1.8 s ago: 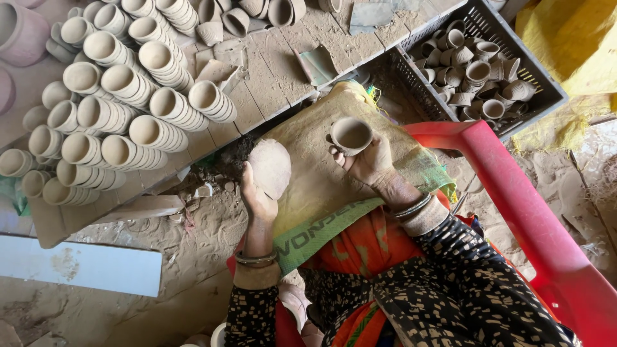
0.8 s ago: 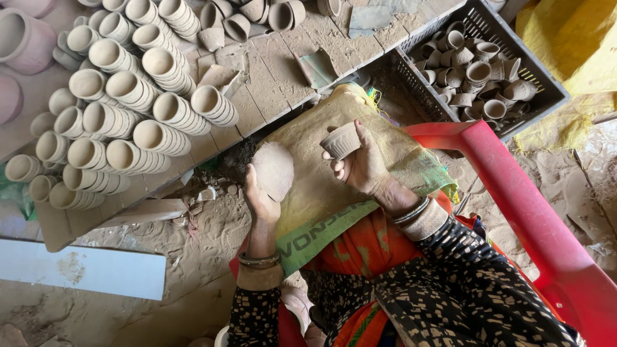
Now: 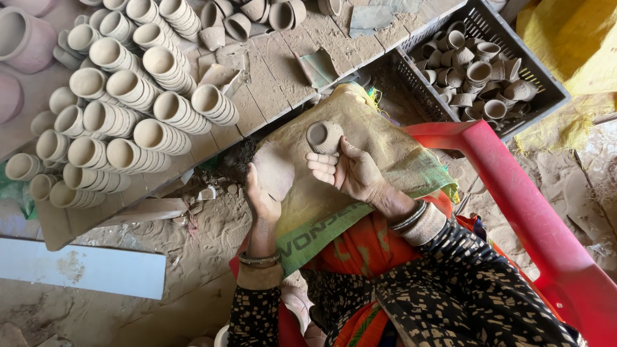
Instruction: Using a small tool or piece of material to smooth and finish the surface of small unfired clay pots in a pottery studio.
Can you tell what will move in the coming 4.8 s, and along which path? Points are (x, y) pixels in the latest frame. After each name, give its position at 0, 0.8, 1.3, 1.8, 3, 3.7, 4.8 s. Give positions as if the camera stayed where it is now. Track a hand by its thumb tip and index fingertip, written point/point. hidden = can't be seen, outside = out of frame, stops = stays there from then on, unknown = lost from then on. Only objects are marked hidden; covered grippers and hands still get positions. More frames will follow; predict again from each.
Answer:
small ribbed clay cup: (325, 138) (312, 150) (298, 173) (298, 173) (296, 183) (290, 195) (319, 195)
dusty piece of sandpaper: (273, 172) (278, 170) (282, 166) (273, 166) (281, 170) (283, 177) (297, 172)
left hand: (247, 167)/(264, 151) (263, 177)/(258, 145) (275, 172)/(275, 144) (256, 175)/(255, 147) (250, 170)/(261, 142) (251, 164)/(260, 138) (286, 170)/(285, 142)
right hand: (345, 136)/(313, 150) (333, 155)/(316, 152) (302, 195)/(292, 185) (310, 202)/(299, 191) (313, 206)/(301, 197) (301, 205)/(287, 188) (324, 208)/(311, 199)

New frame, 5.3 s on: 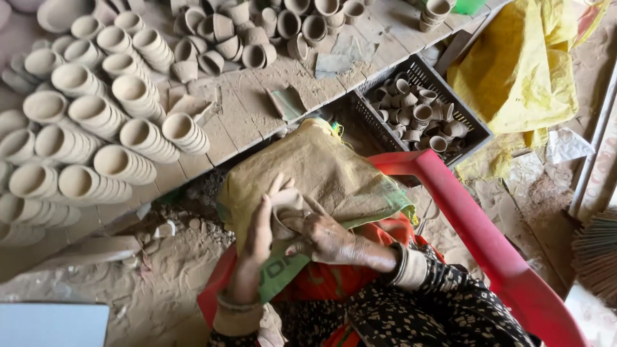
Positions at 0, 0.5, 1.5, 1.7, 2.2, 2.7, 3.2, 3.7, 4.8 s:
small ribbed clay cup: (286, 222) (282, 236) (291, 238) (294, 235) (301, 228) (298, 230) (295, 231) (310, 228) hidden
dusty piece of sandpaper: (286, 203) (285, 207) (297, 214) (295, 211) (290, 205) (292, 207) (293, 209) hidden hidden
left hand: (260, 194)/(282, 175) (270, 201)/(284, 183) (270, 205)/(289, 180) (297, 218)/(291, 185) (282, 213)/(284, 185) (288, 214)/(282, 185) (265, 200)/(286, 179) (291, 211)/(299, 182) (276, 213)/(284, 189)
right hand: (292, 248)/(278, 230) (308, 245)/(299, 243) (304, 251)/(299, 244) (305, 240)/(305, 235) (298, 246)/(294, 230) (311, 240)/(300, 236) (306, 248)/(291, 233) (316, 242)/(304, 234) (315, 240)/(310, 234)

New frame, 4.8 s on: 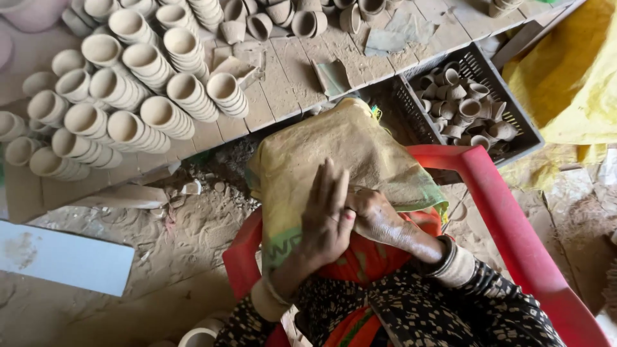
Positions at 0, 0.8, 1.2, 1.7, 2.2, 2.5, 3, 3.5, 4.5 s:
small ribbed clay cup: hidden (326, 216) (340, 181) (353, 175) (365, 172) (355, 177) (349, 174) (340, 181) (322, 196)
dusty piece of sandpaper: hidden (337, 189) (293, 182) (296, 179) (288, 187) (283, 185) (282, 185) (319, 212) (326, 194)
left hand: (310, 189)/(318, 167) (314, 186)/(329, 162) (267, 163)/(286, 140) (272, 165)/(283, 157) (263, 170)/(281, 149) (259, 173)/(278, 148) (258, 173)/(287, 164) (371, 250)/(389, 233) (330, 179)/(329, 155)
right hand: (342, 222)/(338, 216) (336, 231)/(327, 222) (358, 190)/(350, 180) (368, 156)/(337, 152) (367, 137)/(341, 162) (361, 143)/(335, 169) (365, 135)/(333, 165) (335, 176)/(319, 171) (317, 188)/(320, 184)

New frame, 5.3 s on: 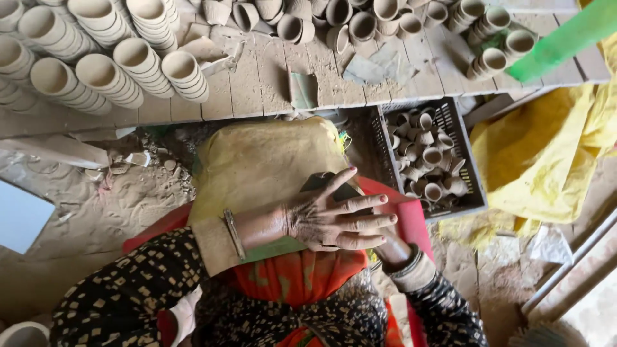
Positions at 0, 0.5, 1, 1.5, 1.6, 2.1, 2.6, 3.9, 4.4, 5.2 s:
dusty piece of sandpaper: (333, 191) (341, 180) (340, 191) (339, 203) (339, 193) (331, 184) (328, 170) (332, 208) hidden hidden
left hand: (357, 251)/(382, 237) (342, 163)/(347, 147) (357, 189)/(365, 173) (348, 168)/(347, 142) (364, 187)/(367, 165) (330, 152)/(332, 135) (345, 164)/(344, 137) (380, 224)/(389, 214) (346, 168)/(349, 149) (325, 154)/(332, 149)
right hand: (261, 173)/(254, 171) (338, 186)/(338, 178) (333, 185)/(328, 180) (331, 185)/(326, 178) (332, 185)/(328, 179) (341, 194)/(338, 185) (343, 195)/(340, 180) (343, 202)/(339, 190) (336, 175)/(344, 158) (333, 186)/(328, 176)

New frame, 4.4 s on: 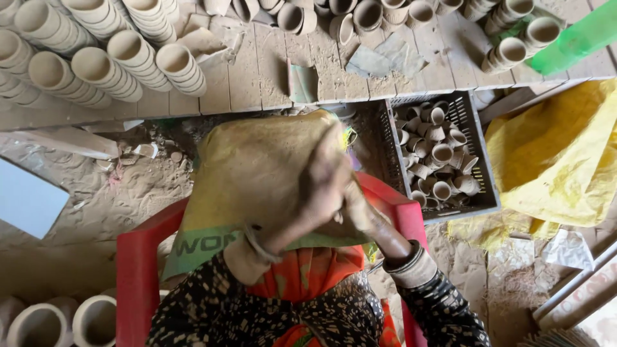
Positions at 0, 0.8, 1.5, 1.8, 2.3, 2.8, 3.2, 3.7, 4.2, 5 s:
small ribbed clay cup: hidden hidden (322, 207) (363, 184) (356, 167) (364, 130) (372, 120) (314, 172) (364, 163) (359, 166)
dusty piece of sandpaper: hidden hidden hidden (279, 169) (291, 165) (237, 157) (218, 157) (244, 163) (269, 168) (320, 157)
left hand: (349, 167)/(353, 147) (329, 152)/(337, 146) (311, 145)/(326, 138) (257, 140)/(269, 124) (279, 158)/(286, 146) (232, 144)/(233, 127) (289, 150)/(284, 129) (283, 150)/(285, 134) (255, 158)/(260, 139) (344, 188)/(357, 171)
right hand: (339, 174)/(348, 156) (335, 185)/(332, 174) (329, 204)/(313, 192) (378, 157)/(345, 167) (377, 153)/(346, 148) (356, 138)/(365, 120) (358, 133)/(367, 117) (319, 168)/(320, 150) (376, 135)/(342, 153) (365, 148)/(346, 151)

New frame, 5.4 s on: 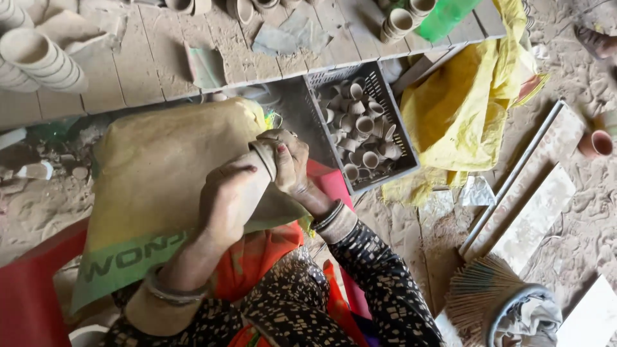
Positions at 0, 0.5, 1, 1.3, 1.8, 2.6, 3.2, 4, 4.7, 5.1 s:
small ribbed clay cup: (265, 159) (253, 166) (264, 168) (262, 168) (254, 178) (258, 178) (251, 188) (250, 181) (247, 189) (258, 179)
dusty piece of sandpaper: (253, 185) (238, 177) (222, 169) (251, 200) (251, 202) (250, 206) (226, 196) (229, 193) (203, 184) (250, 196)
left hand: (264, 182)/(267, 175) (247, 178)/(250, 170) (259, 198)/(270, 180) (263, 191)/(266, 189) (266, 194)/(268, 177) (258, 202)/(259, 192) (253, 205)/(258, 187) (263, 197)/(258, 174) (242, 207)/(255, 191) (261, 201)/(268, 189)
right hand: (277, 145)/(257, 145) (263, 148)/(247, 149) (267, 143)/(251, 154) (267, 159)/(254, 152) (260, 162)/(246, 160) (265, 166)/(249, 163) (257, 163)/(246, 166) (261, 156)/(244, 164) (250, 158)/(237, 181) (266, 167)/(249, 164)

